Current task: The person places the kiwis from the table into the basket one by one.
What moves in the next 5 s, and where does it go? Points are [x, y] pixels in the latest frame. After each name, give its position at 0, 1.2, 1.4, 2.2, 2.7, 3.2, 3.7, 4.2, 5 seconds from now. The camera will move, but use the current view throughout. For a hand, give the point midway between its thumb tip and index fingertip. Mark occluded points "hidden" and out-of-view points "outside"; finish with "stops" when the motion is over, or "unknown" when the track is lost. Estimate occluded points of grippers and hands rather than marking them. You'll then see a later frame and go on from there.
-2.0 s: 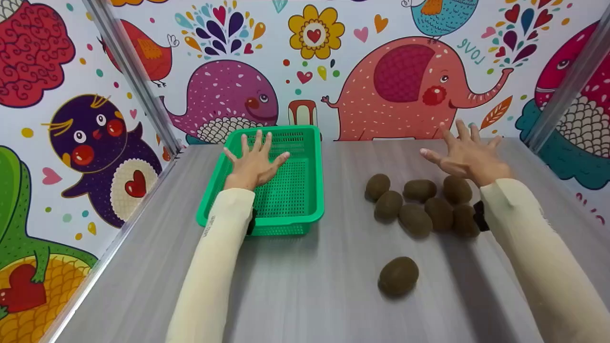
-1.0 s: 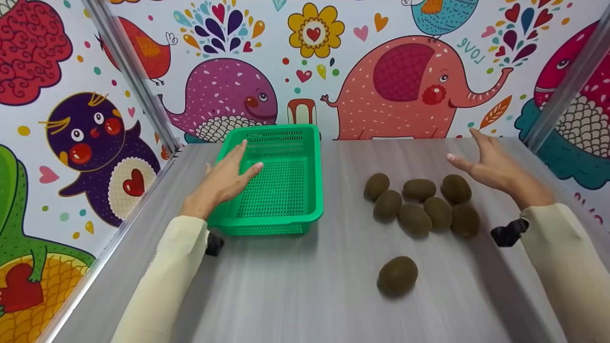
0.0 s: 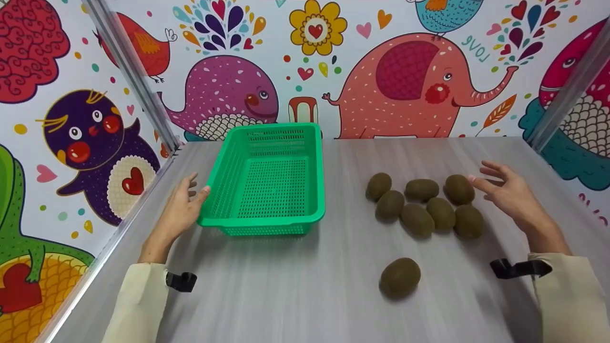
brown kiwi: [468, 221] [468, 221] [468, 221] [469, 223] [471, 221] [469, 213] [461, 202] [443, 202] [410, 180]
left hand: [202, 183] [204, 194] [202, 194] [202, 201] stops
right hand: [474, 172] [472, 209] [469, 211] [468, 216] [472, 215] [470, 206] [461, 194] [441, 193] [415, 174]

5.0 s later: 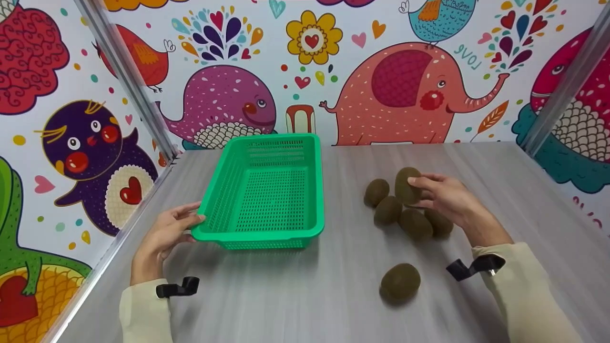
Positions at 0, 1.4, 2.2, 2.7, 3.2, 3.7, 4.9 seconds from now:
brown kiwi: [408, 186] [325, 161] [296, 161] [290, 162] [287, 162] [288, 172] [277, 172]
right hand: [413, 180] [323, 156] [297, 155] [292, 155] [291, 157] [292, 167] [292, 166]

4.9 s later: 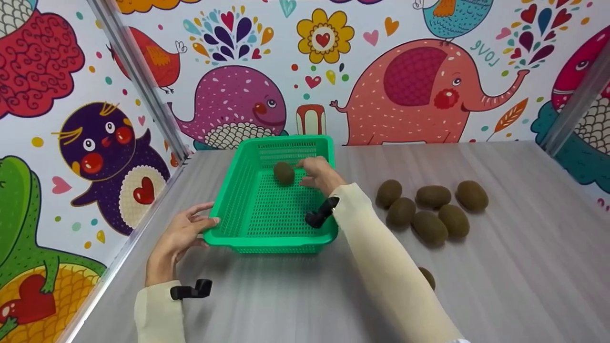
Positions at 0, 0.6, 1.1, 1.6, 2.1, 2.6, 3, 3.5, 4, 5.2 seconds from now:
right hand: [302, 167] [303, 156] [310, 157] [335, 160] [356, 169] [387, 174] [415, 169] [451, 161] [475, 163] [477, 189]

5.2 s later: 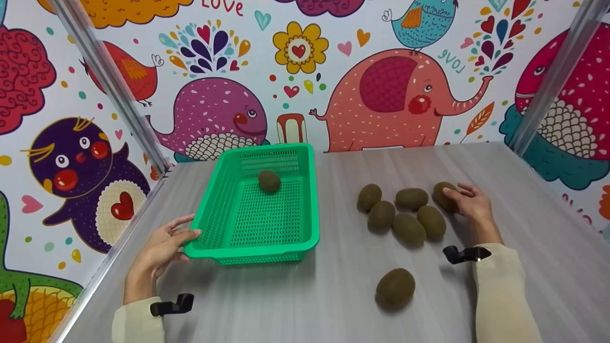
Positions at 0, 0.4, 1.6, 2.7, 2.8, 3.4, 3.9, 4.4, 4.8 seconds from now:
brown kiwi: [445, 196] [446, 196] [447, 180] [428, 169] [423, 169] [396, 172] [369, 166] [350, 161] [334, 161]
right hand: [452, 189] [453, 193] [451, 180] [431, 166] [425, 166] [401, 167] [374, 162] [352, 157] [337, 155]

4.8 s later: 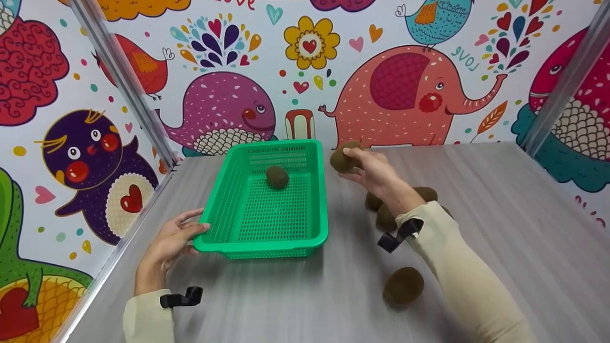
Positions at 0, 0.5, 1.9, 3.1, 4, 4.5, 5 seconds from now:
brown kiwi: [346, 157] hidden [293, 162] [294, 171] [302, 188] stops

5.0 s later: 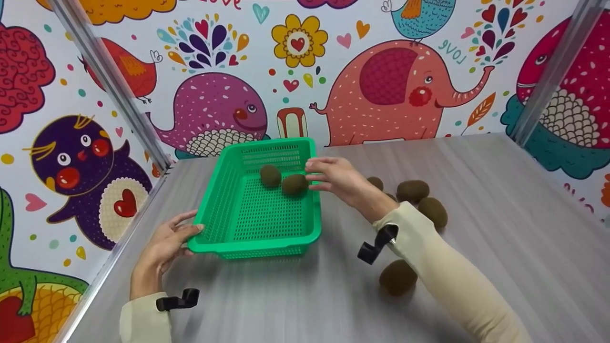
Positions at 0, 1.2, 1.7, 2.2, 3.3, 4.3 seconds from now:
right hand: [307, 167] [363, 206] [383, 228] [391, 244] [397, 270] [397, 274]

